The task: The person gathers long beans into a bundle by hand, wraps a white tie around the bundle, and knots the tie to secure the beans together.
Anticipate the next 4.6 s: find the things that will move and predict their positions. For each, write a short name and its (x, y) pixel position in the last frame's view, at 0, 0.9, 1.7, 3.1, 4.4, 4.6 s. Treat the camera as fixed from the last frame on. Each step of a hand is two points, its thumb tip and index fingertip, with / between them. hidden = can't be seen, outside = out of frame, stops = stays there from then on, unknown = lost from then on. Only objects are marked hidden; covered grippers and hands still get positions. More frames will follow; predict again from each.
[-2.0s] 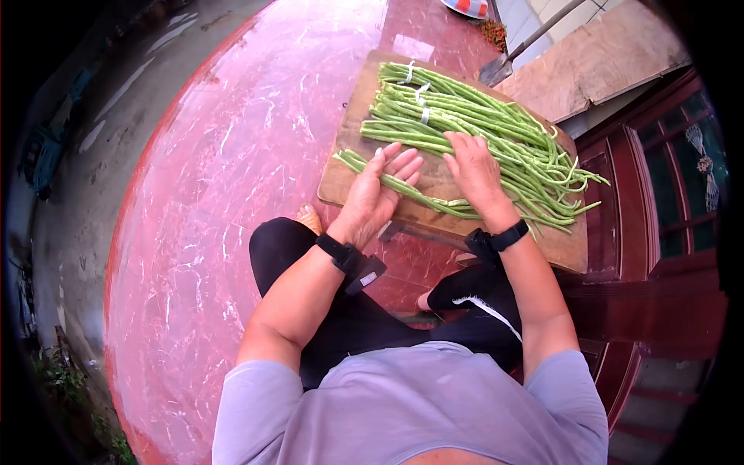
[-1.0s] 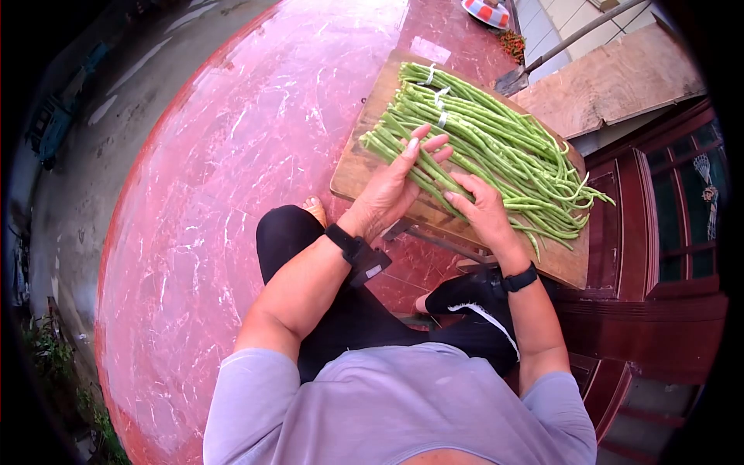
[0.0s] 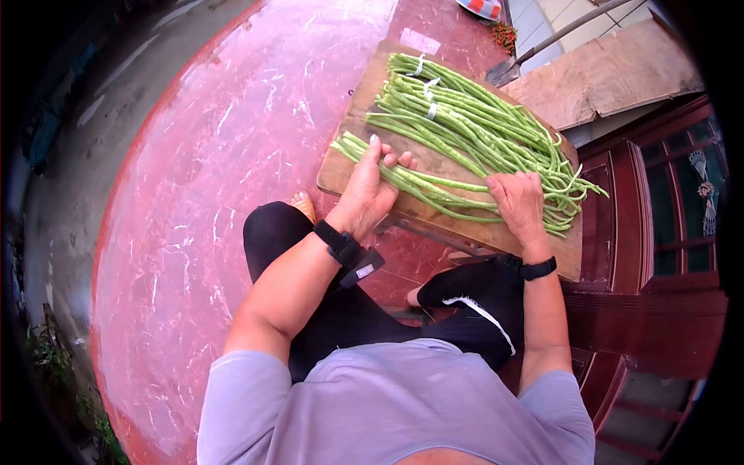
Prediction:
left hand: (374, 137)/(385, 151) (384, 136)/(398, 135) (396, 135)/(408, 126) (387, 139)/(398, 145) (396, 139)/(399, 146) (390, 136)/(401, 143)
right hand: (486, 180)/(494, 184) (454, 164)/(451, 151) (438, 186)/(433, 171) (451, 165)/(458, 160) stops

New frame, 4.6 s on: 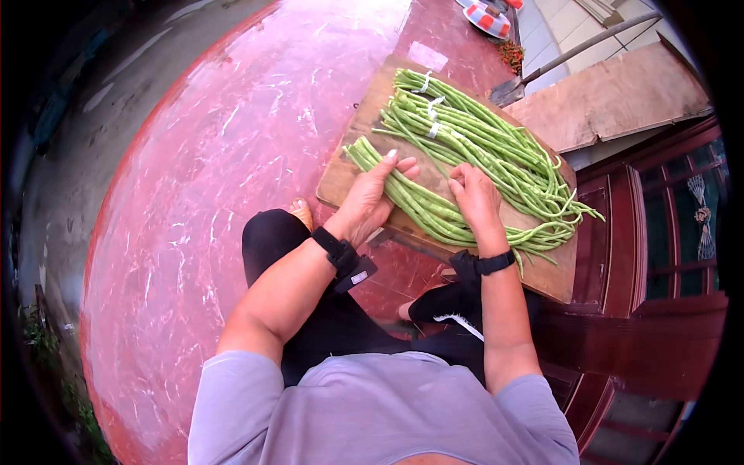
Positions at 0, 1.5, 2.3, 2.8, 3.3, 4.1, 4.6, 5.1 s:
right hand: (452, 183)/(457, 176) (442, 169)/(443, 145) (438, 175)/(440, 168) (441, 181)/(444, 170) (433, 189)/(432, 184) (441, 196)/(436, 188) (446, 183)/(448, 175) (449, 189)/(447, 181)

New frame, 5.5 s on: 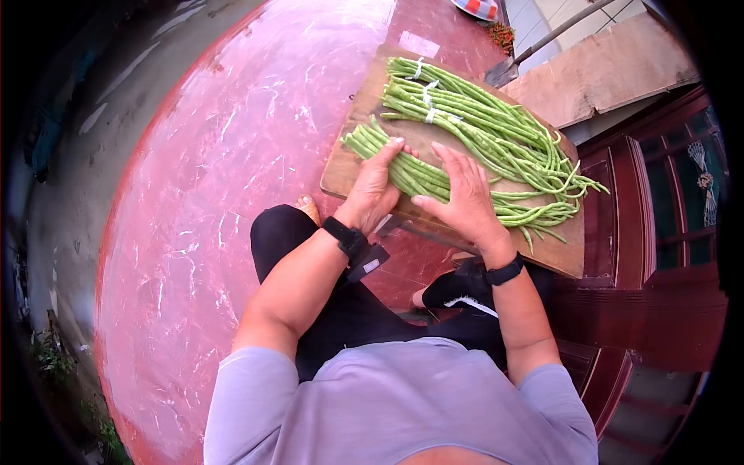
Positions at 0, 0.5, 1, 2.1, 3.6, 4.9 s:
bundle of long green beans: (430, 183) (447, 187) (451, 190) (453, 197) (444, 187) (451, 189)
white tie strip: (474, 303) (474, 303) hidden (533, 272) (444, 135) (398, 170)
left hand: (399, 142)/(399, 142) (401, 132)/(405, 134) (428, 147)/(437, 149) (412, 140)/(413, 147) (430, 141)/(423, 140) (392, 154)/(381, 171)
right hand: (421, 200)/(438, 143) (419, 188)/(429, 151) (422, 191)/(431, 157) (545, 263)/(529, 264) (450, 133)/(447, 127) (406, 188)/(394, 176)

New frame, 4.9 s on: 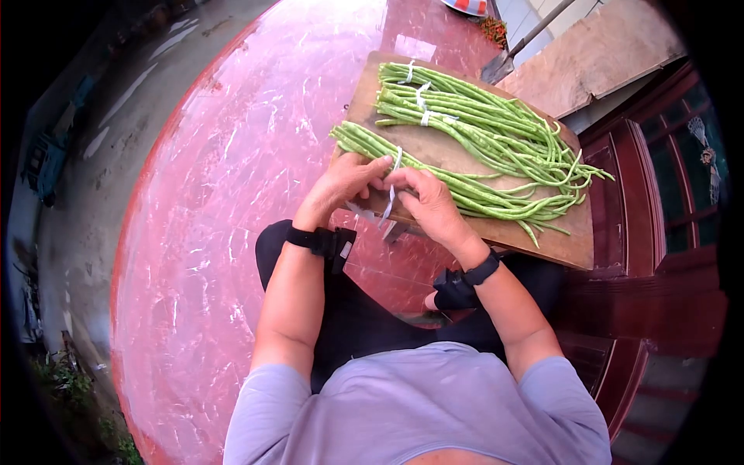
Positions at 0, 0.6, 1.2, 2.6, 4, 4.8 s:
white tie strip: (394, 177) (385, 168) (372, 168) (380, 140) (384, 152) (384, 160)
left hand: (388, 161)/(379, 179) (371, 160)/(382, 159) (376, 143)/(382, 149) (358, 138)/(337, 115) (376, 161)/(370, 153) (374, 178)/(370, 179)
right hand: (404, 193)/(391, 182) (399, 151)/(397, 147) (381, 158)/(379, 144) (389, 150)/(395, 146) (410, 131)/(398, 137) (399, 114)/(390, 115)

